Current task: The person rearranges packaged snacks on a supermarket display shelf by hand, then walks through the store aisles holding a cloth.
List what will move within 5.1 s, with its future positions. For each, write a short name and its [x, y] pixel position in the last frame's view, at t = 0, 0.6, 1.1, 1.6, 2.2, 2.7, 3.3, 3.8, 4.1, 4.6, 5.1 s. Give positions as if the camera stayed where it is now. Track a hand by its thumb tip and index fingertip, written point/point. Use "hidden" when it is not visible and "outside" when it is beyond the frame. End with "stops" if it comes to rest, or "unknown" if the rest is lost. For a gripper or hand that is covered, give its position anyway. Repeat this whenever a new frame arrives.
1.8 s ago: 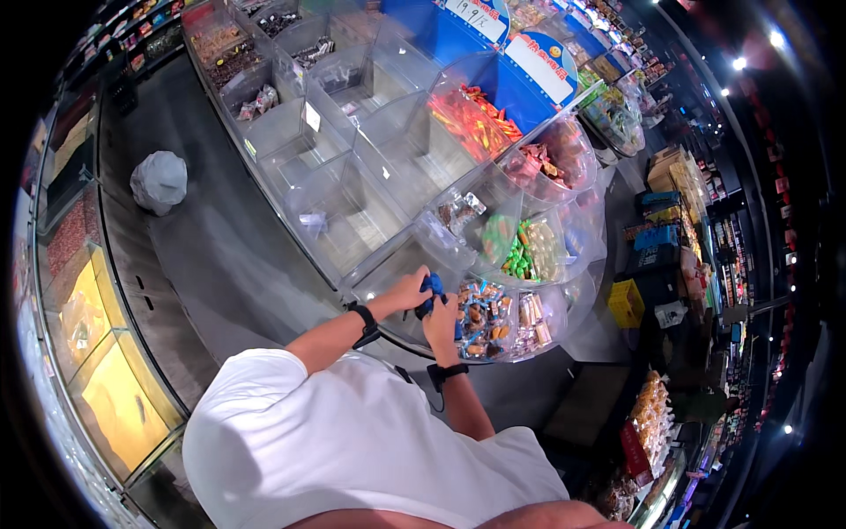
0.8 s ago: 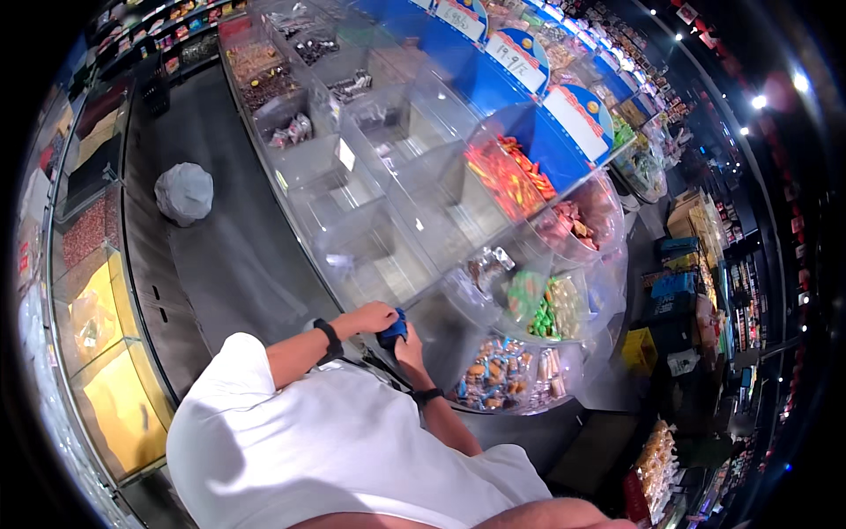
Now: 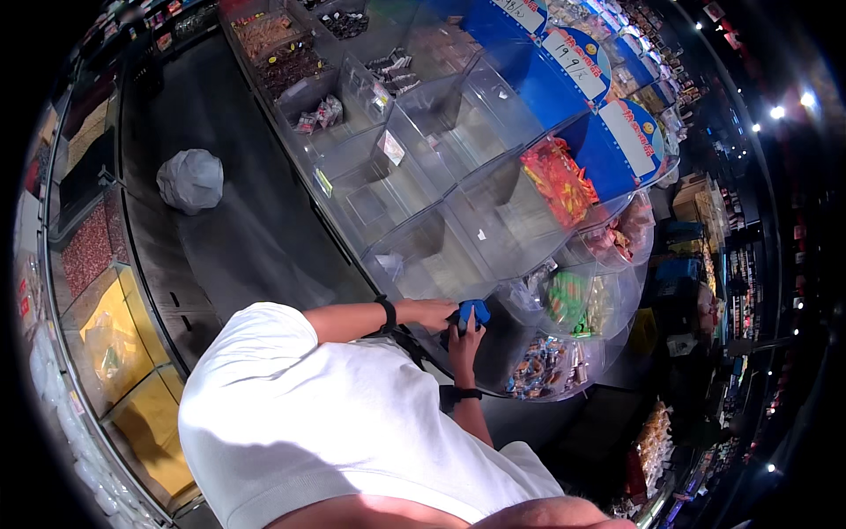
blue and gray cleaning cloth: [469, 316] [464, 316] [485, 305] [478, 306] [378, 213] [391, 233] [403, 237] [424, 223] [402, 239] [435, 219] [417, 229]
left hand: [445, 327]/[451, 317] [450, 332]/[451, 312] [472, 318]/[481, 290] [457, 316]/[469, 295] [356, 234]/[374, 213] [389, 242]/[407, 224] [392, 254]/[413, 232] [414, 233]/[422, 211] [387, 249]/[404, 227] [424, 226]/[437, 204] [408, 244]/[418, 220]
right hand: [453, 325]/[470, 310] [457, 318]/[464, 312] [473, 308]/[478, 300] [462, 308]/[468, 303] [359, 224]/[367, 221] [395, 225]/[402, 223] [412, 249]/[415, 235] [428, 232]/[435, 217] [400, 252]/[413, 238] [435, 223]/[445, 220] [419, 225]/[431, 221]

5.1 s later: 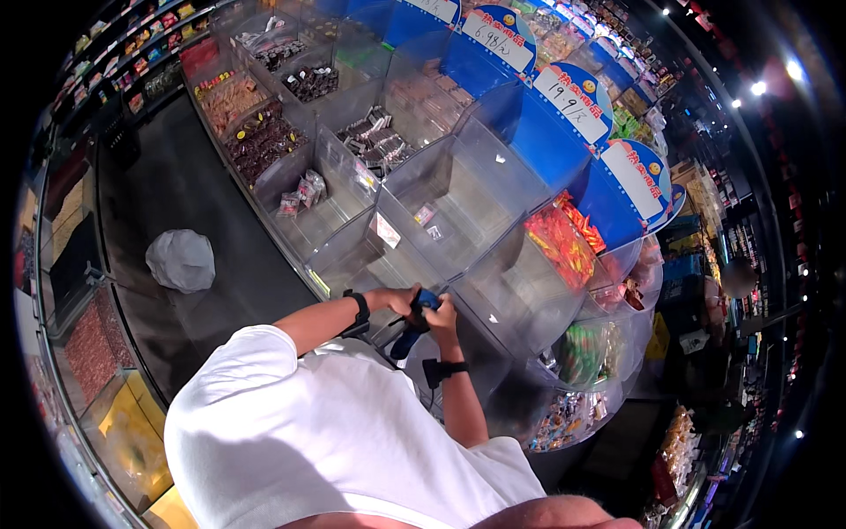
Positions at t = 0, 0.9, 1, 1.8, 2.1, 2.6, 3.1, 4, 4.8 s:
blue and gray cleaning cloth: [422, 308] [429, 304] [415, 316] [463, 254] [483, 238] [472, 260] [501, 228] [415, 157] [421, 159]
left hand: [415, 325]/[421, 296] [420, 322]/[421, 289] [405, 331]/[412, 300] [448, 277]/[461, 251] [451, 269]/[472, 247] [419, 258]/[434, 253] [407, 262]/[428, 249] [404, 157]/[415, 135] [409, 181]/[416, 158]
right hand: [424, 307]/[436, 299] [423, 310]/[440, 304] [414, 322]/[425, 317] [467, 268]/[484, 262] [491, 243]/[507, 240] [472, 279]/[495, 276] [513, 233]/[534, 229] [417, 170]/[425, 155] [427, 173]/[428, 153]

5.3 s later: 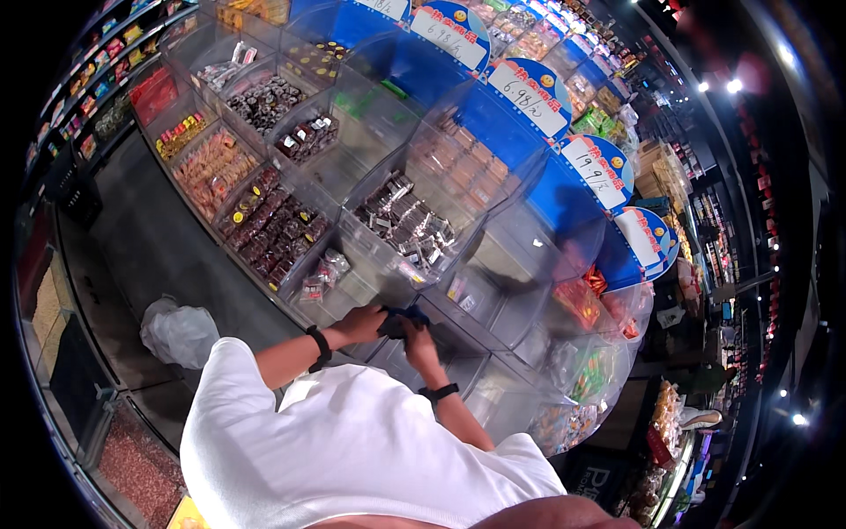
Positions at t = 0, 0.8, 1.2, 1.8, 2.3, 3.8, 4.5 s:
blue and gray cleaning cloth: [402, 320] [377, 347] [398, 320] [414, 403] [416, 400] [485, 436] [490, 432]
left hand: [381, 330]/[384, 315] [364, 357]/[367, 346] [386, 330]/[390, 309] [399, 403]/[416, 387] [392, 401]/[405, 380] [480, 434]/[489, 425] [477, 445]/[491, 430]
right hand: [413, 337]/[405, 315] [384, 358]/[381, 340] [398, 326]/[400, 305] [414, 412]/[415, 406] [399, 418]/[418, 391] [477, 443]/[485, 435] [489, 450]/[493, 441]

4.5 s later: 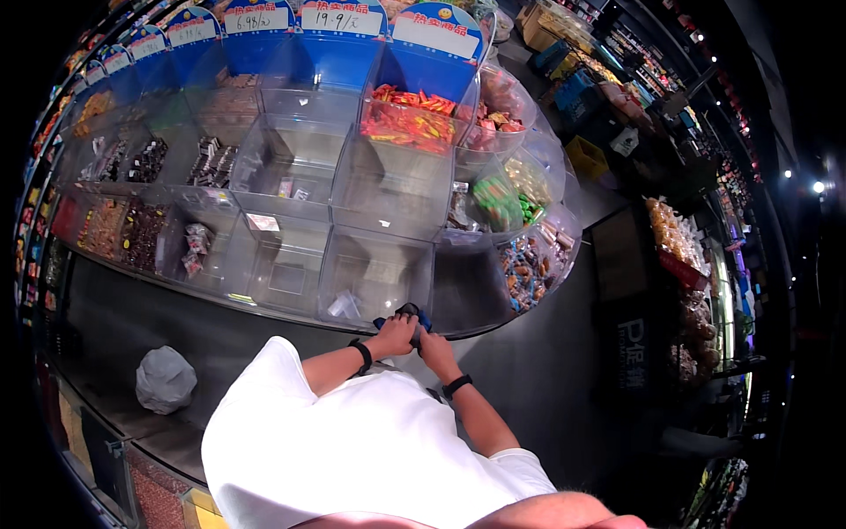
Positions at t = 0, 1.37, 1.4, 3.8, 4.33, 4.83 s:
blue and gray cleaning cloth: [412, 321] [342, 305] [342, 307] [379, 324] [378, 307] [403, 330]
left hand: [405, 342]/[413, 319] [329, 312]/[331, 286] [329, 311]/[332, 285] [359, 319]/[373, 288] [358, 304]/[361, 297] [386, 340]/[389, 321]
right hand: [423, 343]/[422, 331] [339, 296]/[332, 305] [339, 301]/[335, 308] [385, 313]/[392, 297] [405, 316]/[399, 303] [416, 339]/[407, 336]

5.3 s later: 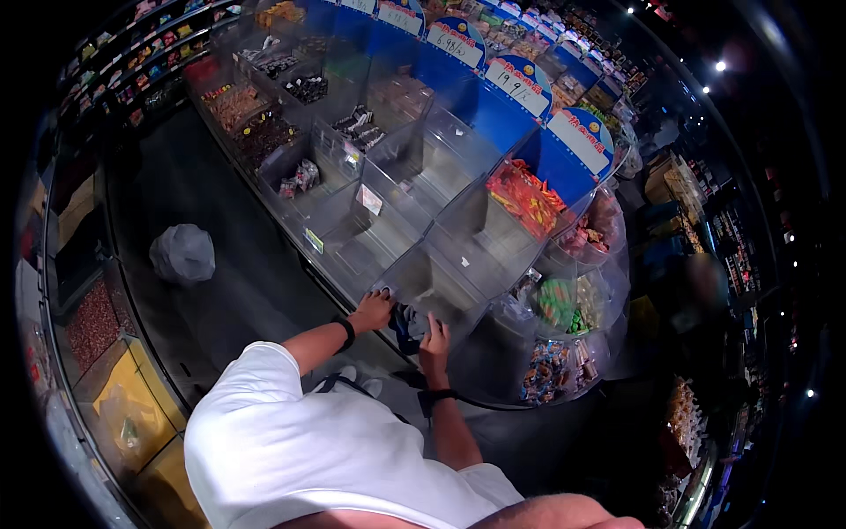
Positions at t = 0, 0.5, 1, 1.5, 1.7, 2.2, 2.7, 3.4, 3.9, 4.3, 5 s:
blue and gray cleaning cloth: [407, 325] [420, 311] [440, 357] [441, 381] [443, 382] [437, 373] [433, 373] [430, 373] [396, 328] [379, 310] [348, 268]
left hand: [388, 311]/[393, 299] [419, 288]/[425, 302] [439, 345]/[441, 339] [430, 378]/[438, 360] [436, 377]/[441, 358] [427, 382]/[425, 359] [424, 377]/[423, 357] [421, 374]/[426, 355] [385, 332]/[388, 305] [374, 328]/[381, 295] [342, 277]/[356, 262]
right hand: [430, 332]/[432, 318] [432, 325]/[437, 317] [447, 363]/[453, 353] [455, 382]/[455, 368] [466, 391]/[458, 381] [455, 388]/[455, 373] [451, 381]/[449, 369] [446, 382]/[444, 366] [413, 332]/[415, 322] [380, 320]/[386, 310] [355, 313]/[357, 310]

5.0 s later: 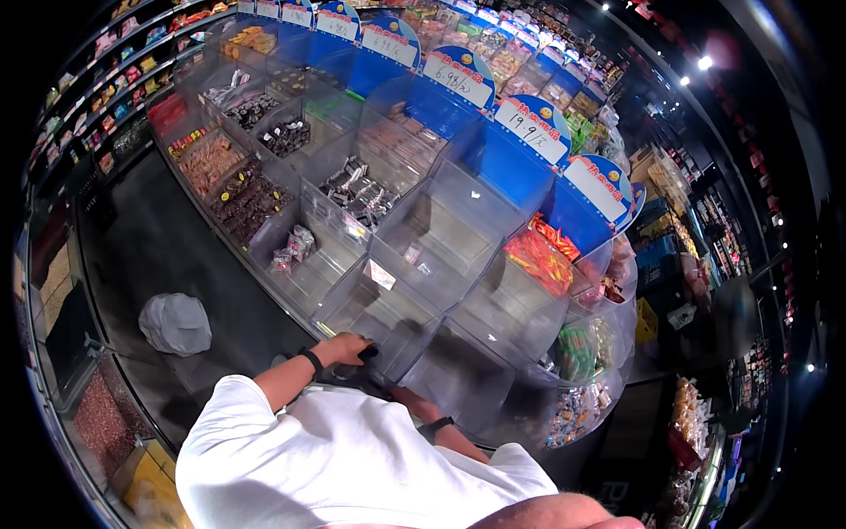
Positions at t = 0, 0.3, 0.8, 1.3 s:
blue and gray cleaning cloth: [366, 353] [359, 347] [324, 324] [304, 236]
left hand: [361, 364]/[373, 345] [350, 353]/[362, 339] [309, 326]/[325, 309] [296, 243]/[303, 226]
right hand: [381, 398]/[381, 391] [397, 340]/[395, 339] [332, 341]/[336, 342] [352, 367]/[348, 368]

